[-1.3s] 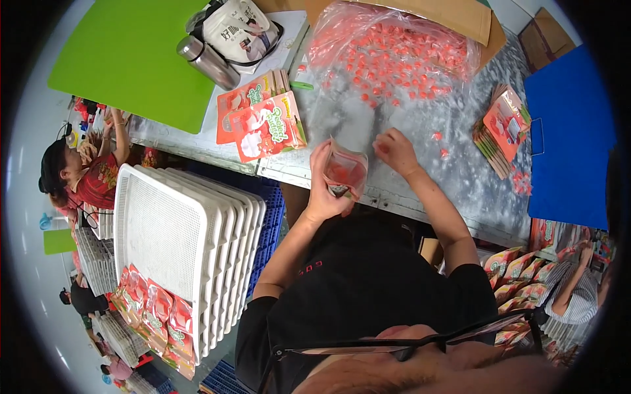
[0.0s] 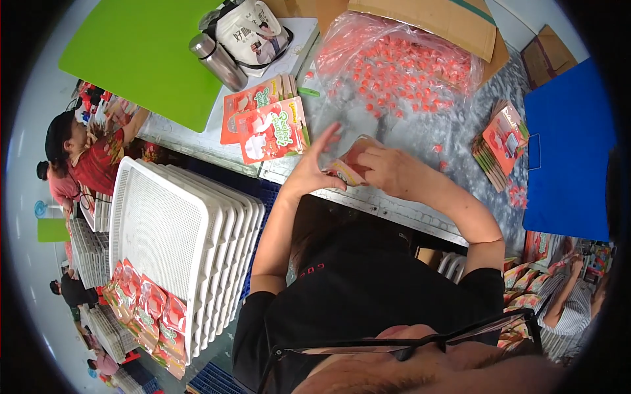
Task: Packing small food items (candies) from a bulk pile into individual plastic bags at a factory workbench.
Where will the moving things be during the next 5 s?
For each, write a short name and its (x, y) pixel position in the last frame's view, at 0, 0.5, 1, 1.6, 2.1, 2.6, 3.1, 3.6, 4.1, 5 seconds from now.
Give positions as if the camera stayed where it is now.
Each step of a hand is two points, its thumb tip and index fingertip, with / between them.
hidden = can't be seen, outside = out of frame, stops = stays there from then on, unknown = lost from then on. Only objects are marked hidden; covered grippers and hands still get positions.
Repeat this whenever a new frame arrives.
red Peeled Fudge pouch: (351, 165) (351, 178) (348, 173) (349, 177) (348, 178) (349, 182) (335, 176) (249, 166) (136, 273) (136, 273)
red Peeled Fudge pouch: (273, 130) (273, 130) (273, 130) (273, 130) (273, 130) (273, 130) (273, 130) (273, 130) (273, 130) (303, 161)
left hand: (348, 186)/(332, 124) (350, 176)/(357, 164) (326, 161)/(336, 154) (335, 173)/(339, 160) (338, 166)/(340, 159) (322, 156)/(337, 152) (299, 161)/(325, 155) (193, 196)/(207, 170) (132, 248)/(118, 254) (333, 168)/(324, 174)
right hand: (375, 181)/(371, 177) (374, 190)/(369, 184) (373, 182)/(369, 174) (363, 169)/(360, 160) (360, 165)/(359, 160) (359, 156)/(353, 150) (338, 159)/(343, 128) (301, 176)/(283, 147) (368, 154)/(363, 143) (348, 178)/(339, 170)

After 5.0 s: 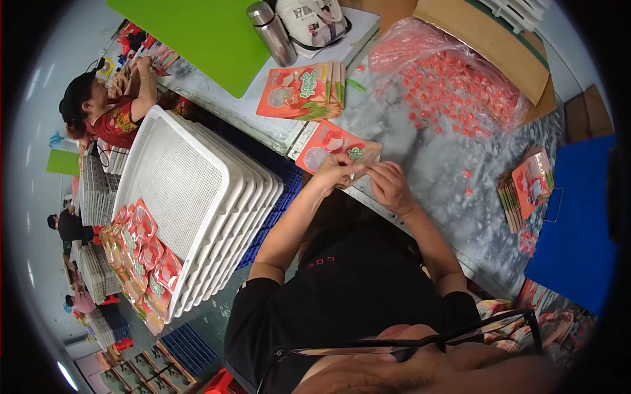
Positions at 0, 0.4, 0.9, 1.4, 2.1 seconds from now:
red Peeled Fudge pouch: (335, 153) (335, 161) (354, 190) (344, 192) (340, 198)
handful of red wrapped candies: hidden hidden hidden (426, 116) (424, 165)
left hand: (363, 167)/(353, 170) (373, 173)/(365, 174) (364, 212)/(386, 165) (346, 202)/(361, 165) (344, 205)/(352, 170)
right hand: (374, 181)/(369, 170) (355, 204)/(355, 187) (361, 206)/(357, 195) (405, 129)/(412, 114) (431, 162)/(430, 146)

